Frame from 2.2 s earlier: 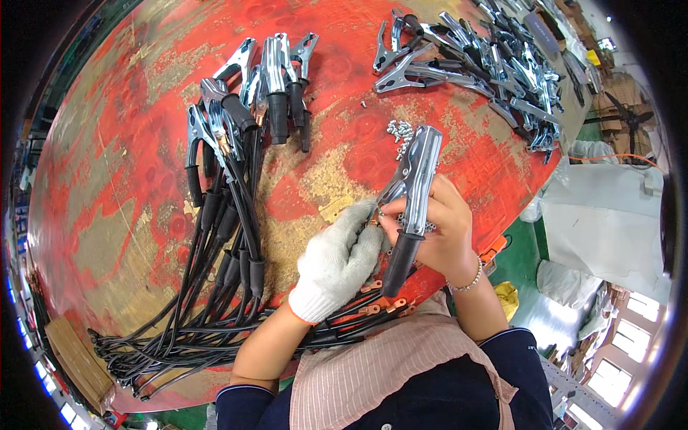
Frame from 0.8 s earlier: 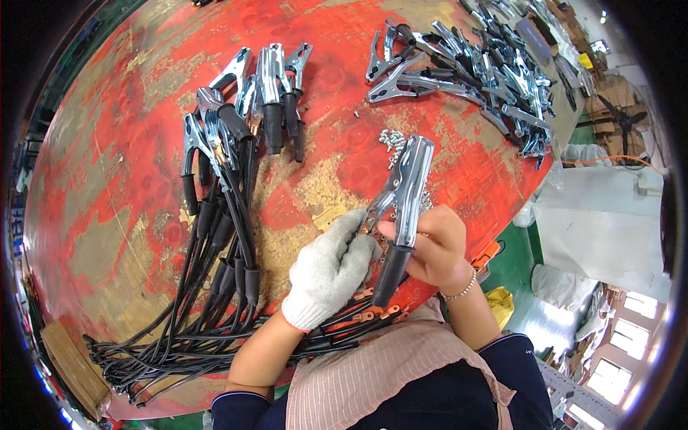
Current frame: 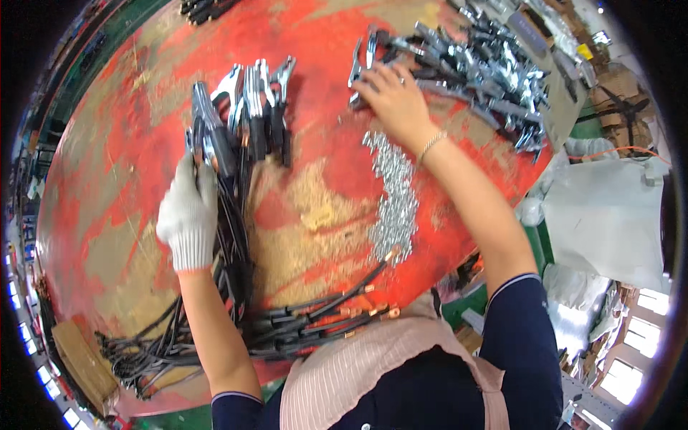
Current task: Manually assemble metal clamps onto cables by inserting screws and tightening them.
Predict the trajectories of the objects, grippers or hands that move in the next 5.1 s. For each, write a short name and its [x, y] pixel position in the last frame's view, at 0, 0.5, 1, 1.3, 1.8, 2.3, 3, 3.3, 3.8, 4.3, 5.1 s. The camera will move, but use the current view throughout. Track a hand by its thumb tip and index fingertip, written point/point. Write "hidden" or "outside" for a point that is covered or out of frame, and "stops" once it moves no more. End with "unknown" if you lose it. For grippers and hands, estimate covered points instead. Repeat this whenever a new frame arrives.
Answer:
metal clamp with black grip: [376, 94] [486, 108] [459, 231] [461, 249] [457, 252] [458, 254] [457, 252] [454, 250] [353, 188] [376, 199] [413, 230]
black cable with copper lug: [282, 312] [275, 314] [257, 328] [255, 321] [258, 320] [258, 318] [256, 318] [255, 316] [248, 315] [246, 318] [255, 312]
left hand: [202, 172]/[189, 163] [372, 283]/[367, 264] [366, 267]/[368, 244] [369, 260]/[358, 262] [374, 257]/[356, 260] [376, 257]/[357, 260] [375, 256]/[358, 261] [372, 255]/[356, 256] [334, 214]/[343, 213] [343, 221]/[354, 218] [363, 249]/[367, 228]
right hand: [372, 109]/[358, 84] [509, 114]/[503, 101] [474, 225]/[464, 202] [459, 253]/[451, 210] [452, 262]/[447, 216] [453, 263]/[449, 218] [454, 266]/[450, 221] [449, 263]/[446, 220] [397, 205]/[388, 192] [389, 196]/[387, 192] [393, 223]/[387, 229]

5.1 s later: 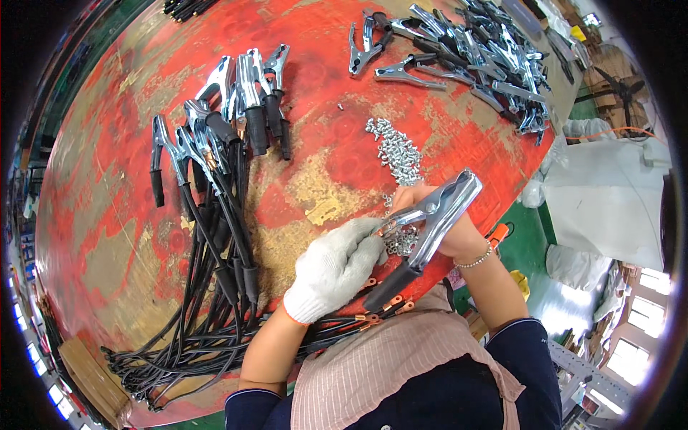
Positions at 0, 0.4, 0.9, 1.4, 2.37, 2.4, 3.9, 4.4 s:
metal clamp with black grip: [432, 220] [342, 173] [368, 183] [394, 184] [394, 185] [394, 185] [369, 193] [367, 185]
left hand: [376, 243]/[378, 220] [337, 208]/[333, 185] [350, 220]/[352, 199] [365, 227]/[366, 202] [366, 226]/[368, 206] [365, 226]/[368, 206] [354, 224]/[360, 210] [351, 221]/[361, 201]
right hand: [406, 213]/[399, 219] [403, 198]/[403, 190] [389, 198]/[396, 196] [378, 215]/[378, 205] [372, 221]/[375, 204] [372, 221]/[374, 204] [372, 219]/[389, 211] [365, 215]/[377, 203]

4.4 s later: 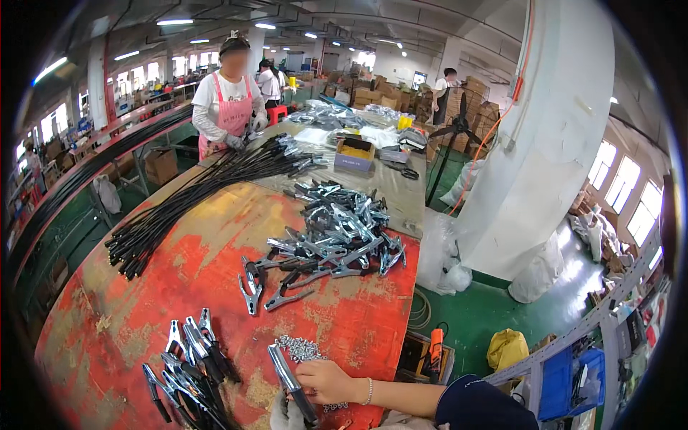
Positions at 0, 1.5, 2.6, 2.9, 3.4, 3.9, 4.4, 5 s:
metal clamp with black grip: [288, 378] [172, 350] [174, 364] stops
metal clamp with black grip: [282, 297] [278, 299] [358, 359] [335, 376] [336, 387] [337, 389] [319, 383] [316, 383]
left hand: [291, 401]/[293, 388] [188, 385]/[173, 379] outside [305, 421]/[304, 415] [312, 413]/[309, 418] [312, 413]/[309, 418] [299, 405]/[301, 400] [297, 410]/[296, 402]
right hand: [299, 395]/[301, 385] [283, 303]/[271, 285] [369, 341]/[352, 342] [348, 361]/[333, 354] [347, 385]/[334, 364] [350, 387]/[335, 367] [315, 350]/[303, 342] [287, 356]/[286, 351]

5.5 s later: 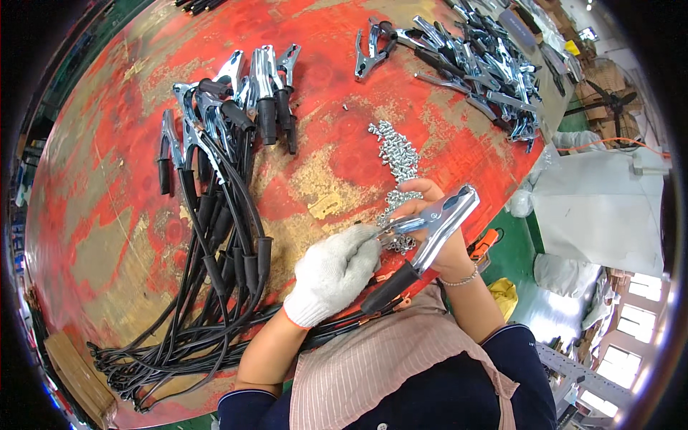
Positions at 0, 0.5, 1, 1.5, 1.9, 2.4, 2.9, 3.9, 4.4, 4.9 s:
metal clamp with black grip: [434, 231] [440, 238] [319, 176] [343, 182] [359, 187] [364, 182] [396, 194] stops
left hand: [371, 246]/[374, 235] [369, 249]/[374, 219] [323, 209]/[335, 193] [336, 216]/[346, 197] [340, 219]/[349, 201] [340, 217]/[352, 198] [351, 227]/[356, 205] stops
right hand: [401, 225]/[401, 190] [428, 198]/[394, 179] [385, 230]/[388, 222] [383, 229]/[388, 223] [384, 229]/[387, 222] [388, 228]/[392, 222] [388, 225]/[391, 216] [364, 218]/[368, 205] [367, 228]/[363, 206] [379, 235]/[368, 215]

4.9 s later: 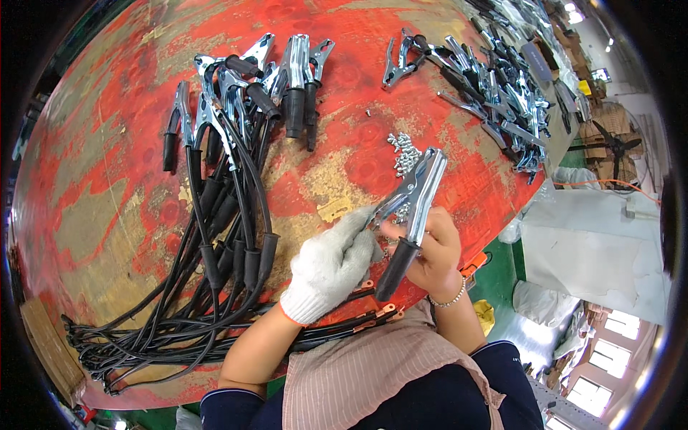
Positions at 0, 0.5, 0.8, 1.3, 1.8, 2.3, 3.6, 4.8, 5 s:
metal clamp with black grip: [414, 206] [416, 211] [416, 210] [419, 213] [419, 213] [198, 93] hidden hidden hidden
metal clamp with black grip: [396, 68] [396, 68] [396, 68] [396, 68] [396, 68] [391, 69] [463, 248] [459, 260] [461, 262]
black cable with copper lug: [263, 310] [265, 310] [264, 310] [265, 311] [265, 311] [200, 271] hidden hidden hidden
black cable with copper lug: hidden hidden hidden hidden hidden [275, 307] [266, 352] [269, 328] [271, 328]
left hand: [366, 238]/[369, 214] [367, 240]/[371, 216] [366, 239]/[370, 214] [366, 241]/[370, 215] [364, 241]/[371, 212] [217, 139]/[213, 139] [364, 281]/[366, 265] [384, 264]/[365, 266] [384, 262]/[370, 256]
right hand: [390, 247]/[386, 226] [391, 244]/[389, 225] [383, 235]/[384, 221] [375, 236]/[386, 224] [373, 237]/[385, 225] [401, 85]/[379, 67] [484, 242]/[468, 220] [463, 263]/[460, 228] [465, 267]/[459, 232]

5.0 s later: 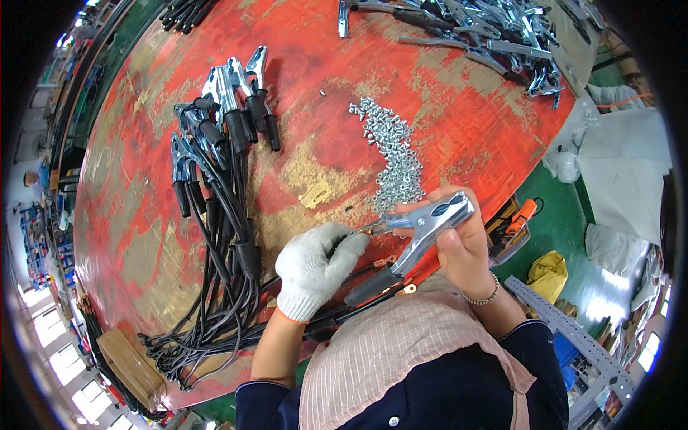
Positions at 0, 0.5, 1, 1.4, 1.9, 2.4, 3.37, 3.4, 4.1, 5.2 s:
metal clamp with black grip: [424, 230] [326, 165] [387, 199] [409, 212] [284, 172] [362, 173] [367, 175] [367, 174] [363, 176] [207, 125]
black cable with copper lug: [267, 312] [266, 310] [266, 297] [271, 294] [260, 304] [275, 297] [275, 298] [275, 298] [272, 297] [248, 250]
small silver screw: hidden [372, 141] [359, 177] [371, 211] hidden hidden hidden hidden hidden hidden
left hand: [360, 239]/[351, 234] [330, 199]/[346, 195] [349, 228]/[356, 209] [356, 238]/[359, 212] [296, 202]/[314, 182] [337, 220]/[342, 192] [339, 224]/[341, 193] [339, 224]/[341, 193] [335, 224]/[339, 195] [333, 279]/[330, 262]
right hand: [438, 234]/[432, 191] [390, 156]/[382, 146] [364, 170]/[370, 168] [385, 197]/[382, 212] [379, 205]/[382, 196] [373, 206]/[372, 194] [348, 213]/[341, 199] [348, 213]/[341, 198] [358, 227]/[348, 205] [354, 4]/outside

